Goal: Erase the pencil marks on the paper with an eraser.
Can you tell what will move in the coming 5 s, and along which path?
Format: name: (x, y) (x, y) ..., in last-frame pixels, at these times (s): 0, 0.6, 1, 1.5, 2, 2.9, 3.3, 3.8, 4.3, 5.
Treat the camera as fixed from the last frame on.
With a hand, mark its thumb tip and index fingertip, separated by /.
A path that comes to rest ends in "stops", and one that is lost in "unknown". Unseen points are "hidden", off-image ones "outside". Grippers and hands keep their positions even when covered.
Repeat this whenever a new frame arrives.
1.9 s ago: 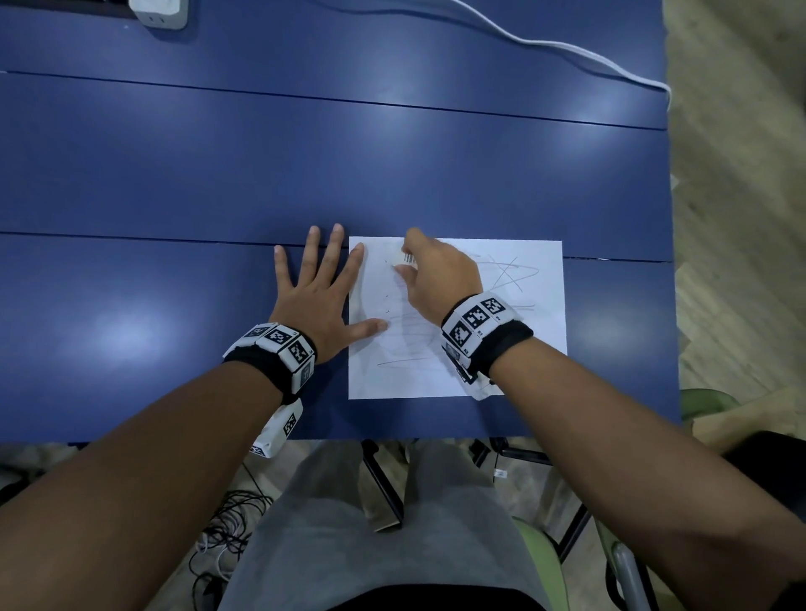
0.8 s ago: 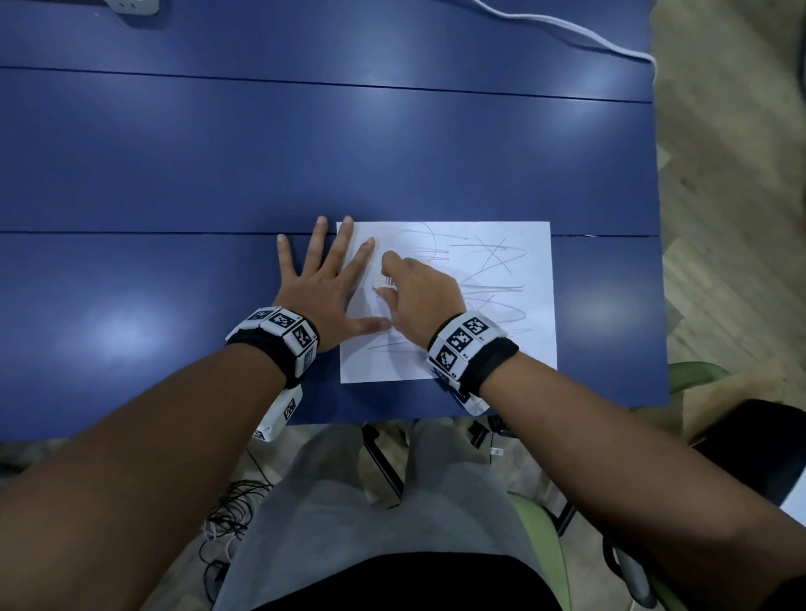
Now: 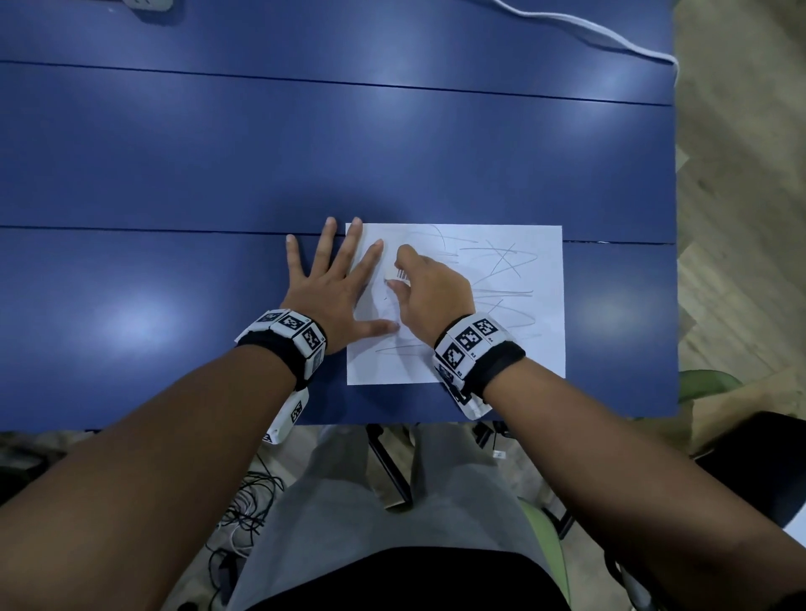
small white eraser with barcode sleeve: (399, 273) (394, 278) (390, 283) (388, 280) (394, 266) (403, 284) (406, 266) (394, 290) (395, 281) (378, 295)
right hand: (392, 279)/(400, 269) (390, 281)/(396, 271) (387, 287)/(393, 273) (380, 285)/(387, 269) (388, 269)/(395, 256) (396, 287)/(403, 275) (400, 271)/(408, 259) (390, 294)/(396, 280) (387, 286)/(395, 274) (375, 300)/(378, 283)

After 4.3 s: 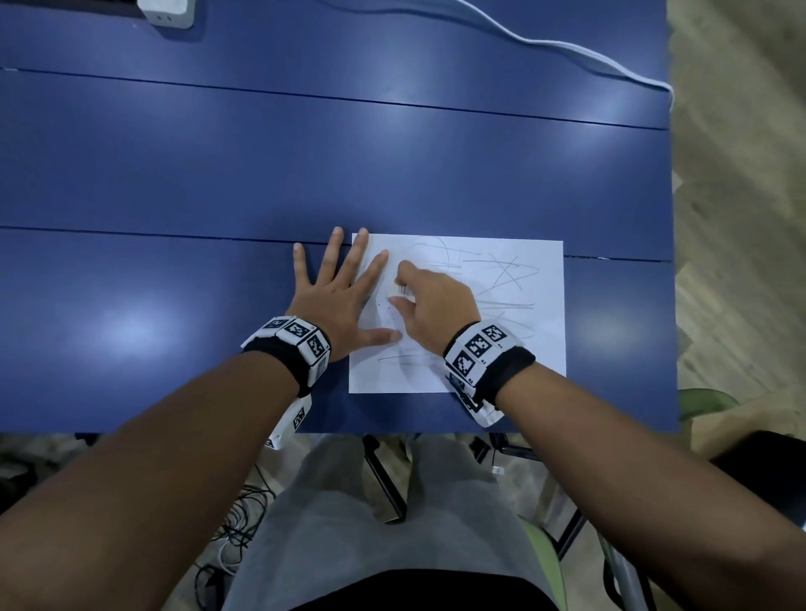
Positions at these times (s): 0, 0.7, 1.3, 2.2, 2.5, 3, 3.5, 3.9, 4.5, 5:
small white eraser with barcode sleeve: (401, 291) (384, 304) (414, 293) (404, 308) (403, 311) (399, 316) (403, 310) (395, 322) (391, 326) (402, 317)
left hand: (401, 329)/(381, 249) (400, 328)/(381, 250) (400, 327)/(382, 247) (400, 361)/(388, 268) stops
right hand: (393, 295)/(401, 283) (380, 309)/(384, 293) (406, 297)/(416, 288) (398, 313)/(403, 300) (397, 315)/(403, 303) (394, 320)/(400, 311) (397, 315)/(401, 303) (389, 327)/(392, 315) (387, 332)/(392, 321) (396, 321)/(400, 311)

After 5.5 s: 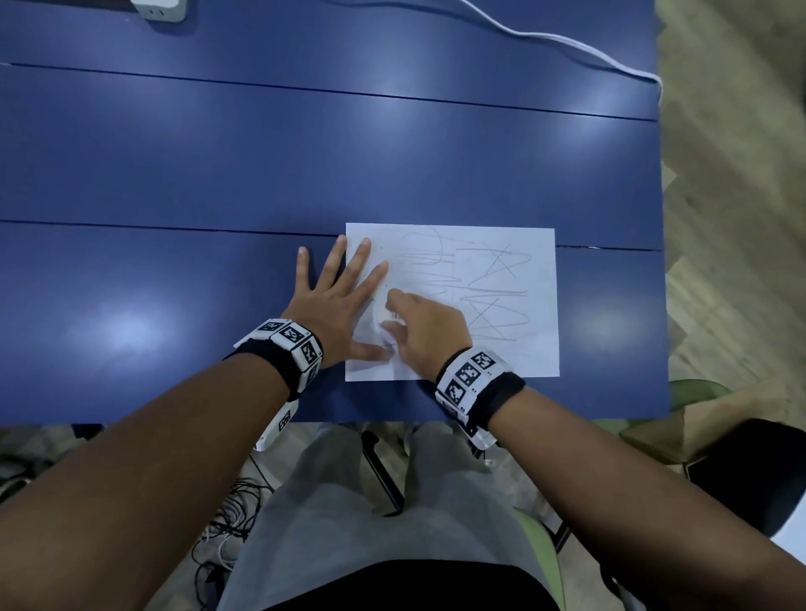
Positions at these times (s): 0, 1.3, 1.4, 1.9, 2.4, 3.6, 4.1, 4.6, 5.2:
small white eraser with barcode sleeve: (392, 316) (412, 295) (404, 304) (406, 316) (399, 333) (395, 334) (395, 319) (406, 312) (410, 307)
right hand: (386, 320)/(389, 308) (404, 299)/(411, 289) (397, 307)/(403, 297) (399, 319)/(406, 311) (394, 335)/(401, 326) (392, 338)/(396, 329) (390, 325)/(396, 318) (398, 315)/(405, 307) (401, 310)/(410, 299)

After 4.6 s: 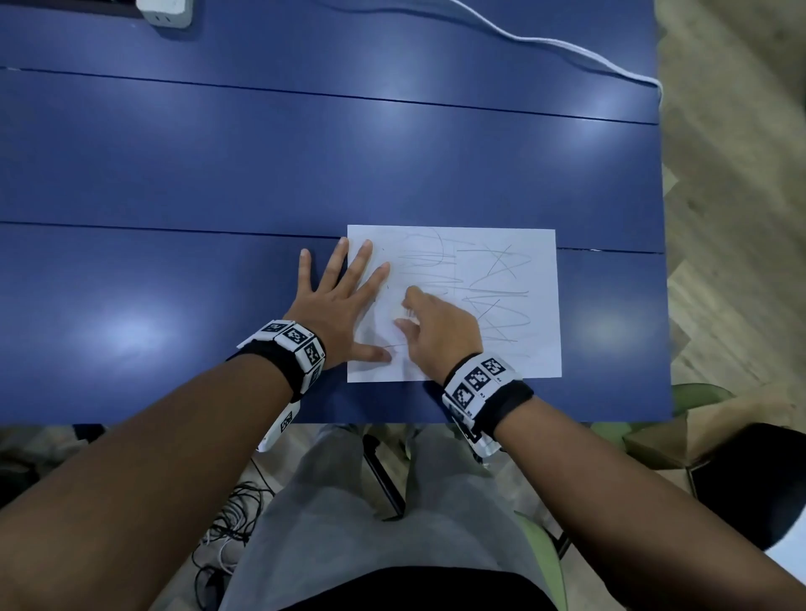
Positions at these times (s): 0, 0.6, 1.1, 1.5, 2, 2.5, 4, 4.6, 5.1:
small white eraser with barcode sleeve: (407, 314) (411, 308) (393, 315) (405, 314) (398, 339) (399, 334) (402, 333) (392, 344) (409, 337)
left hand: (394, 352)/(382, 261) (394, 350)/(382, 261) (395, 351)/(381, 261) (393, 349)/(380, 259) (384, 378)/(382, 288) stops
right hand: (399, 317)/(406, 308) (402, 312)/(410, 301) (389, 318)/(393, 308) (397, 315)/(405, 304) (392, 342)/(397, 329) (392, 338)/(399, 325) (395, 337)/(402, 326) (385, 349)/(393, 340) (400, 339)/(407, 329)

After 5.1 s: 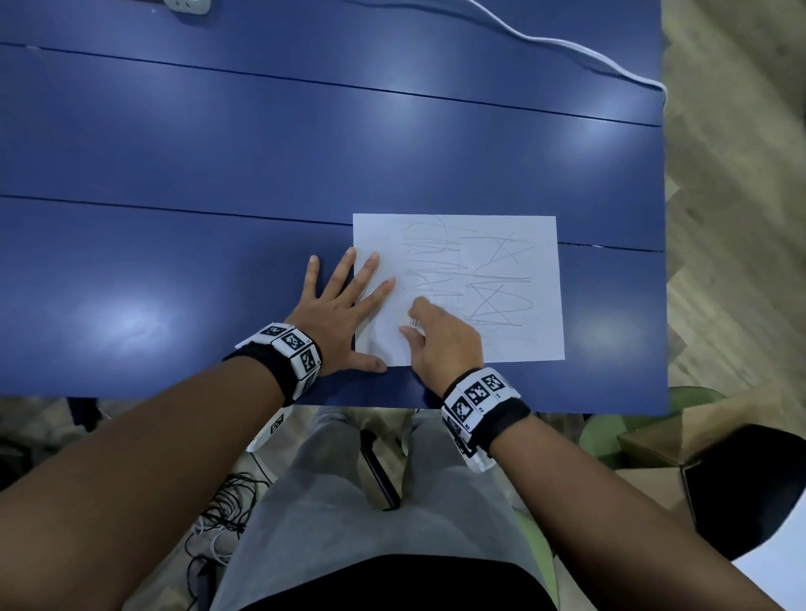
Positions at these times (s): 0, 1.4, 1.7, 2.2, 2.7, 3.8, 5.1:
left hand: (389, 364)/(388, 274) (389, 364)/(387, 274) (389, 364)/(388, 274) (389, 364)/(387, 274) (411, 350)/(386, 269) stops

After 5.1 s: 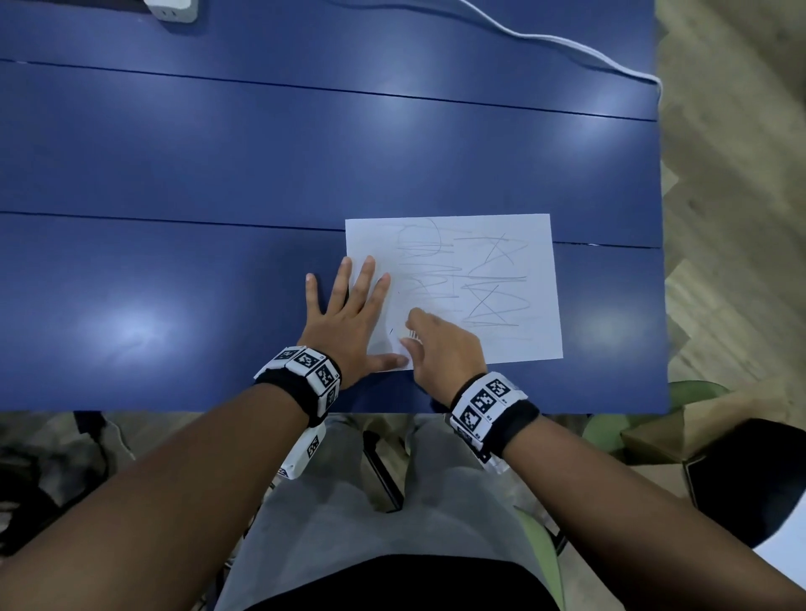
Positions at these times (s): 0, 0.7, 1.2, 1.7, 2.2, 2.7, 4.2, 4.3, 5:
small white eraser with barcode sleeve: (412, 335) (422, 326) (423, 327) (417, 335) (429, 317) (430, 308) (417, 302) stops
left hand: (409, 355)/(382, 273) (408, 354)/(383, 272) (409, 354)/(384, 272) (409, 355)/(382, 271) (407, 354)/(382, 272) (408, 354)/(384, 272) (411, 349)/(380, 268) (410, 336)/(367, 260) (416, 322)/(368, 243)
right hand: (406, 335)/(411, 327) (417, 332)/(422, 323) (417, 332)/(423, 323) (412, 338)/(417, 329) (421, 322)/(428, 313) (423, 311)/(431, 302) (412, 304)/(421, 297) (412, 304)/(422, 298) (410, 299)/(417, 292)

